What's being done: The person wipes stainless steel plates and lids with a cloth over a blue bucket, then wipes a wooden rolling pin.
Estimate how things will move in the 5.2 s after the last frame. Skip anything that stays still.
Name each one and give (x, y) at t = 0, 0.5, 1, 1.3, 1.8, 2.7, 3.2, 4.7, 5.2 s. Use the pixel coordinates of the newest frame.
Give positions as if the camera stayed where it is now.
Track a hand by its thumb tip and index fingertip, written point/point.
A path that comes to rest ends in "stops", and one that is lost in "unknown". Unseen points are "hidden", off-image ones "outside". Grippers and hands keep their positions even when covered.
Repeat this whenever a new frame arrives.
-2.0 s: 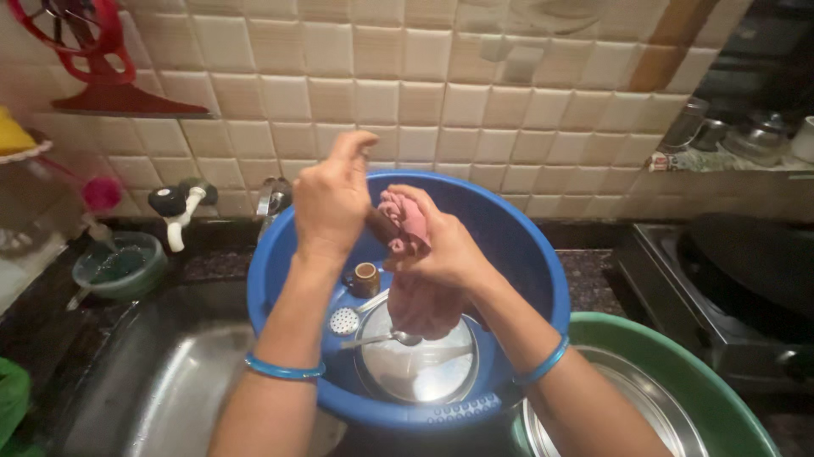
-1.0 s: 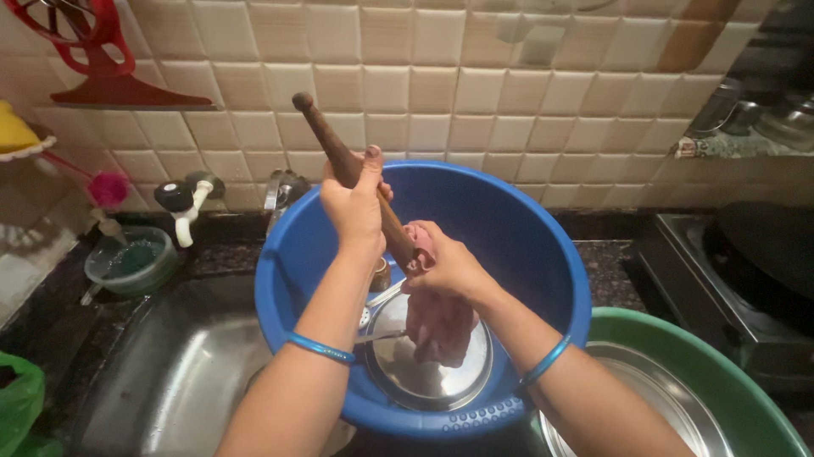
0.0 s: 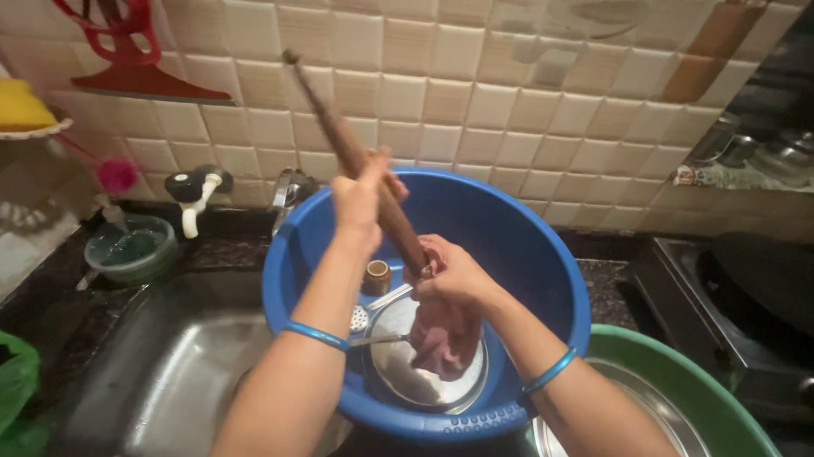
wooden rolling pin: (371, 187) (363, 189) (410, 181) (399, 185) (379, 191) (388, 213) (419, 207) (467, 196) (458, 235)
pink cloth: (443, 320) (453, 335) (424, 309) (442, 299) (447, 315) (463, 334) (450, 308) (462, 242) (522, 225)
left hand: (386, 151)/(386, 161) (384, 161)/(377, 169) (443, 185)/(426, 184) (428, 177)/(415, 179) (402, 163)/(388, 170) (382, 147)/(386, 154) (440, 164)/(430, 164) (473, 238)/(457, 196) (447, 277)/(448, 244)
right hand: (415, 294)/(408, 245) (418, 319)/(415, 275) (403, 282)/(423, 202) (406, 267)/(439, 191) (410, 292)/(410, 233) (412, 299)/(407, 248) (414, 268)/(429, 207) (480, 147)/(494, 126) (575, 149)/(587, 146)

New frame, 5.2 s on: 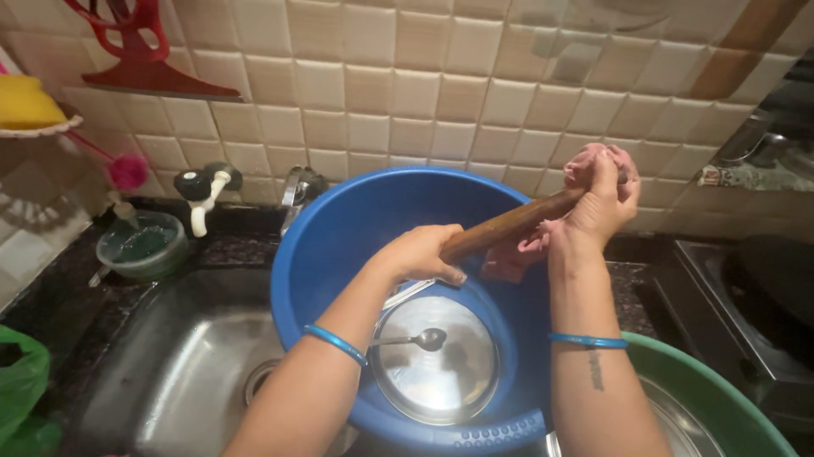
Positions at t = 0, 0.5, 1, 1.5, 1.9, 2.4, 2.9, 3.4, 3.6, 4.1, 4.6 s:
wooden rolling pin: (473, 240) (471, 239) (471, 238) (463, 237) (461, 228) (456, 223) (473, 244) (466, 215) (504, 207) (508, 172) (452, 185)
pink cloth: (541, 231) (513, 241) (534, 251) (522, 251) (490, 265) (472, 240) (503, 253) (459, 270) (485, 268) (475, 277) (464, 297)
left hand: (461, 283)/(462, 249) (459, 284)/(461, 251) (474, 272)/(468, 231) (471, 228)/(465, 248) (474, 240)/(474, 206) (464, 241)/(466, 194) (474, 251)/(486, 253) (443, 193)/(477, 216) (478, 243)/(470, 255) (445, 194)/(465, 251) (456, 192)/(458, 186)
right hand: (600, 153)/(613, 150) (563, 158)/(571, 149) (641, 183)/(611, 161) (618, 174)/(576, 160) (544, 164)/(553, 159) (492, 172)/(529, 144) (566, 151)/(536, 148) (467, 179)/(486, 149) (530, 154)/(546, 146) (479, 174)/(497, 163) (433, 210)/(469, 163)

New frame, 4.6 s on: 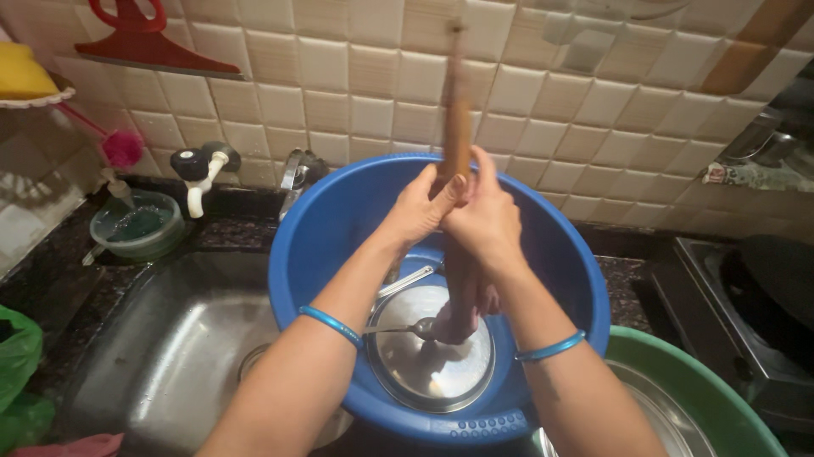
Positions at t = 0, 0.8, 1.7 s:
wooden rolling pin: (457, 171) (391, 173) (381, 154)
pink cloth: (464, 287) (461, 312) (464, 327)
left hand: (461, 179)/(461, 173) (386, 144)/(395, 146) (374, 130)/(393, 144)
right hand: (436, 197)/(475, 149) (423, 262)/(424, 186) (442, 306)/(426, 276)

